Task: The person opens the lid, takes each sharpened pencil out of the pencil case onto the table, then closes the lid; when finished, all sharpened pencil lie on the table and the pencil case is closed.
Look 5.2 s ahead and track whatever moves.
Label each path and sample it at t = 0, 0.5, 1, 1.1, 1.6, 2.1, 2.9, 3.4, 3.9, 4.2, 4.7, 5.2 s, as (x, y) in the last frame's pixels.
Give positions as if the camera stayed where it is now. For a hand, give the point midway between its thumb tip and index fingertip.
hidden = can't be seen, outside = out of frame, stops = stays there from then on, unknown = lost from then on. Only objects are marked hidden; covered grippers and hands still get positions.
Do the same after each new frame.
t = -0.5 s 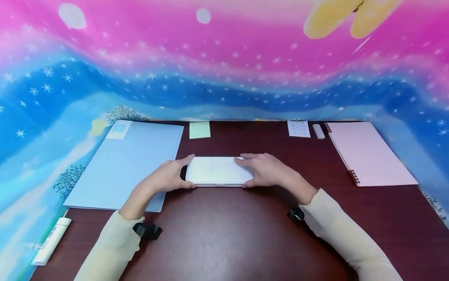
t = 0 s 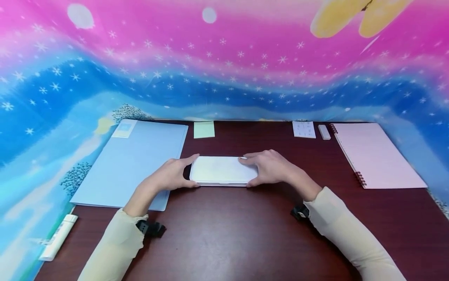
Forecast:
white pencil case with hinged lid: (224, 170) (223, 168) (225, 159) stops
teal pencil with dark end: hidden hidden hidden hidden hidden hidden hidden hidden (221, 169) (227, 161) (260, 152) (285, 152)
right hand: (238, 172) (240, 163) (242, 134) (243, 134) (244, 145) (239, 146) (237, 147) (237, 165) (237, 167) (245, 161) (274, 153) (297, 152)

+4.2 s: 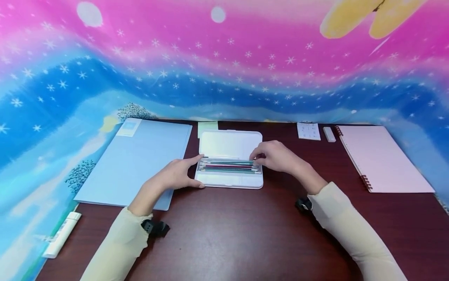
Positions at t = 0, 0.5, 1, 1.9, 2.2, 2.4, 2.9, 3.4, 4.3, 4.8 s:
teal pencil with dark end: (232, 162) (266, 153) (291, 153) (305, 158) stops
right hand: (249, 161) (279, 154) (303, 154) (317, 158) (316, 159) (315, 160) (315, 161) (306, 155) (240, 168) (238, 171)

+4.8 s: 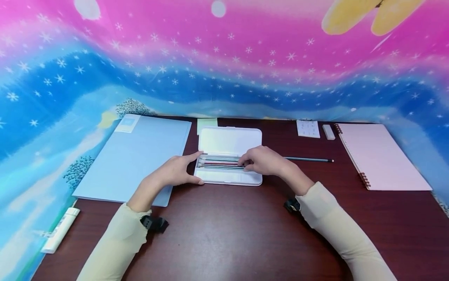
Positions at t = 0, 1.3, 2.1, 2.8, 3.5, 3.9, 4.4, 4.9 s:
dark blue pencil: (226, 165) (269, 151) (301, 153) (306, 158) stops
right hand: (237, 169) (283, 151) (314, 154) (318, 160) (317, 161) (317, 161) (314, 159) (280, 151)

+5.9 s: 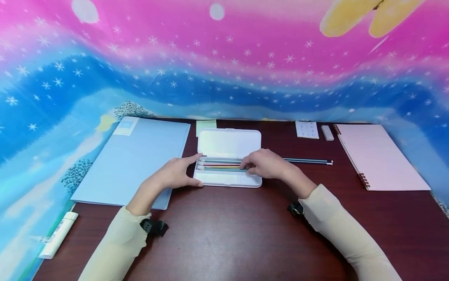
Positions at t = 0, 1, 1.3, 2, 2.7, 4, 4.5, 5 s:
light teal pencil with white eraser: (226, 170) (228, 165) (234, 161) (264, 156) (287, 160) (304, 163) stops
right hand: (240, 171) (243, 167) (253, 161) (279, 157) (300, 161) (316, 164) stops

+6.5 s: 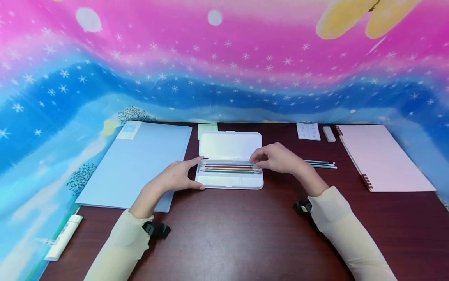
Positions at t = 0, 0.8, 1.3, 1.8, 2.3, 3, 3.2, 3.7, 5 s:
yellow pencil: hidden (227, 171) (233, 168) (251, 162) (280, 157) (298, 159) (302, 161) (306, 165) (306, 168)
right hand: (249, 165) (244, 173) (250, 167) (270, 161) (298, 157) (317, 161) (321, 162) (324, 166) (323, 168)

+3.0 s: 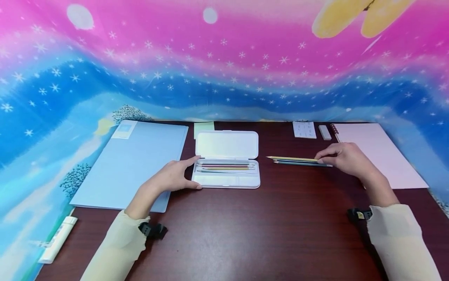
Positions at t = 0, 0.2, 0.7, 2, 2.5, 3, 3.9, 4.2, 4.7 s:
yellow pencil: (295, 158) (299, 160) (302, 164) (303, 166) (302, 166) (301, 166) (305, 167) stops
right hand: (313, 160) (318, 161) (320, 164) (319, 167) (317, 167) (315, 166) (265, 161) (242, 168) (234, 172)

